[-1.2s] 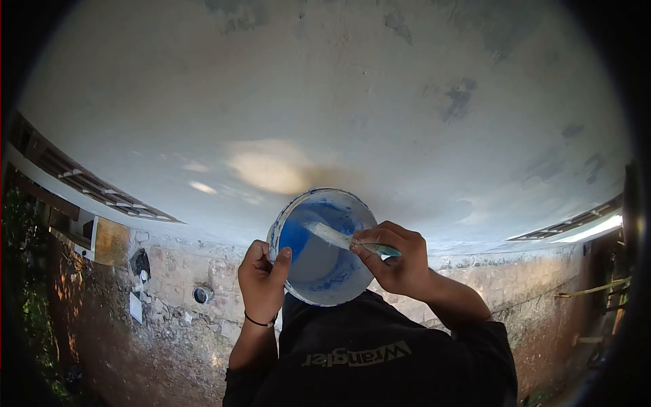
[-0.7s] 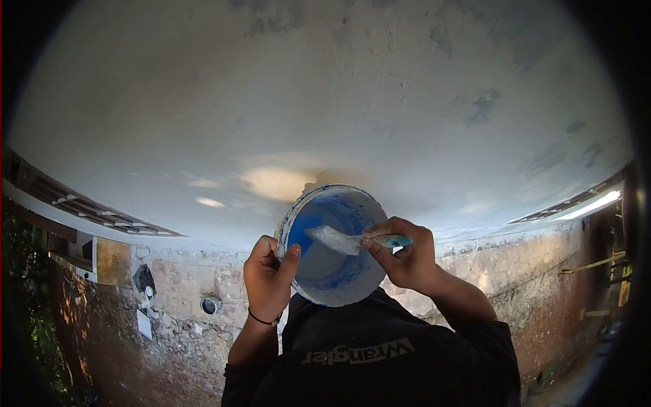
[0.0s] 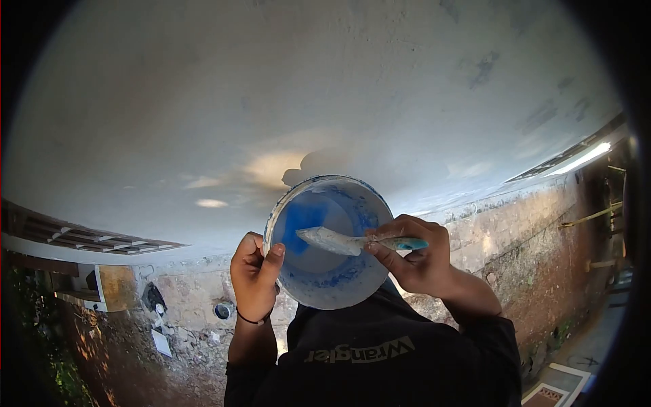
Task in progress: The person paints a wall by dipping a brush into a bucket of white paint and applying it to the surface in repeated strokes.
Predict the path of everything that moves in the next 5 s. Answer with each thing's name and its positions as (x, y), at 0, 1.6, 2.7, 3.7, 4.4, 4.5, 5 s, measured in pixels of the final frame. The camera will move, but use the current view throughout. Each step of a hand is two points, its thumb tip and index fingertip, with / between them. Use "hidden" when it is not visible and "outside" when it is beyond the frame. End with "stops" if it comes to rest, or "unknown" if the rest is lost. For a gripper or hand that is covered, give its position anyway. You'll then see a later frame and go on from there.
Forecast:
blue and white paint bucket: (330, 242) (60, 104) hidden (301, 275) (290, 288) (293, 289) (294, 284)
paintbrush with teal handle: (360, 243) hidden hidden (498, 401) (294, 290) (295, 290) (298, 284)

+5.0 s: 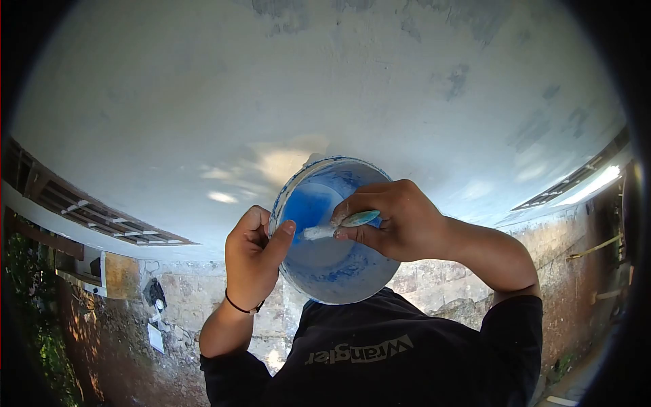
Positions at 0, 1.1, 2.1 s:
blue and white paint bucket: (336, 230) (334, 201) (279, 91)
paintbrush with teal handle: (341, 226) (379, 166) hidden
left hand: (289, 221)/(270, 237) (276, 186)/(261, 208) (170, 95)/(165, 130)
right hand: (345, 242)/(340, 226) (403, 147)/(401, 148) unknown

